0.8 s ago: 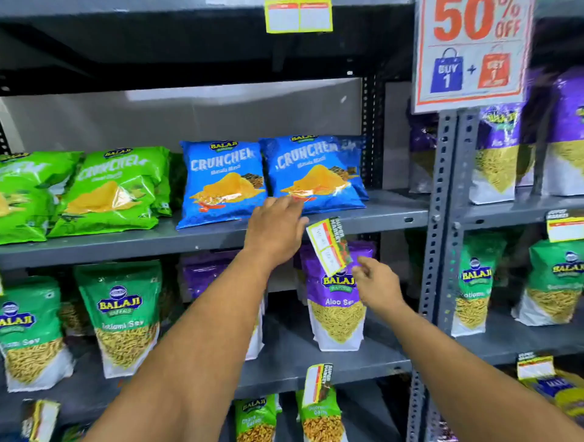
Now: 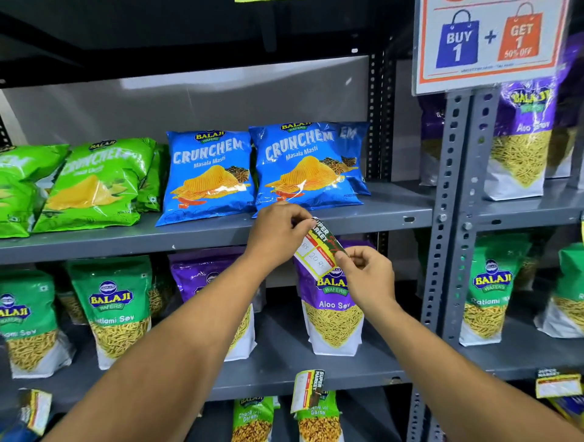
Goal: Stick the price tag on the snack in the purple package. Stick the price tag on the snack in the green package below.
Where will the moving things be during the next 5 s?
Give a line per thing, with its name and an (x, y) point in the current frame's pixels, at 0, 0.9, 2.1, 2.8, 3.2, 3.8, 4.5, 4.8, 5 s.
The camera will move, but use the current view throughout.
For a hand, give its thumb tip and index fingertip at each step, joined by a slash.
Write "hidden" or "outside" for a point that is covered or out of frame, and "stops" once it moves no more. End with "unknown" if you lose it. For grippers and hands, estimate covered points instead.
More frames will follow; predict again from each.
yellow supermarket price tag: (318, 250) (309, 249) (309, 241) stops
yellow supermarket price tag: (308, 390) (308, 390) (308, 390) (310, 390) (310, 397) (317, 414) (314, 400) stops
left hand: (313, 221)/(311, 224) (283, 230)/(283, 235) (281, 336)/(272, 335) (305, 368)/(300, 372) (321, 378)/(323, 374) (296, 397)/(295, 402) (291, 381)/(289, 390) (290, 379)/(278, 389) (288, 378)/(278, 373)
right hand: (339, 253)/(341, 260) (333, 226)/(332, 228) (355, 347)/(363, 346) (316, 421)/(317, 411) (317, 413)/(318, 413) (331, 398)/(335, 396) (327, 383)/(330, 385) (326, 378)/(347, 372) (326, 381)/(343, 370)

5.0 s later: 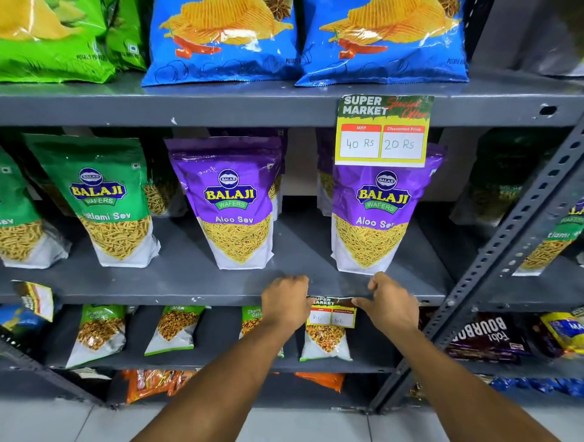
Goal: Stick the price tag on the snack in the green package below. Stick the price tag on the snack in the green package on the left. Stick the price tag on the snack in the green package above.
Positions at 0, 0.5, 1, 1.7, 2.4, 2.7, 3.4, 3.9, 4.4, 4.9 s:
yellow supermarket price tag: (34, 299) (34, 299) (34, 299) (34, 299) (5, 322) (25, 323) (24, 310) (7, 308) outside outside
left hand: (311, 294)/(301, 288) (296, 284)/(301, 263) (206, 308)/(209, 279) (3, 337)/(15, 325) (4, 320)/outside (17, 316)/(20, 315) (13, 300)/(16, 301) (9, 292)/outside outside outside
right hand: (352, 299)/(373, 292) (368, 287)/(368, 285) (323, 308)/(331, 281) (90, 305)/(84, 280) (24, 303)/(29, 304) (50, 311)/(53, 324) (56, 300)/(64, 302) (46, 295)/(62, 289) outside outside

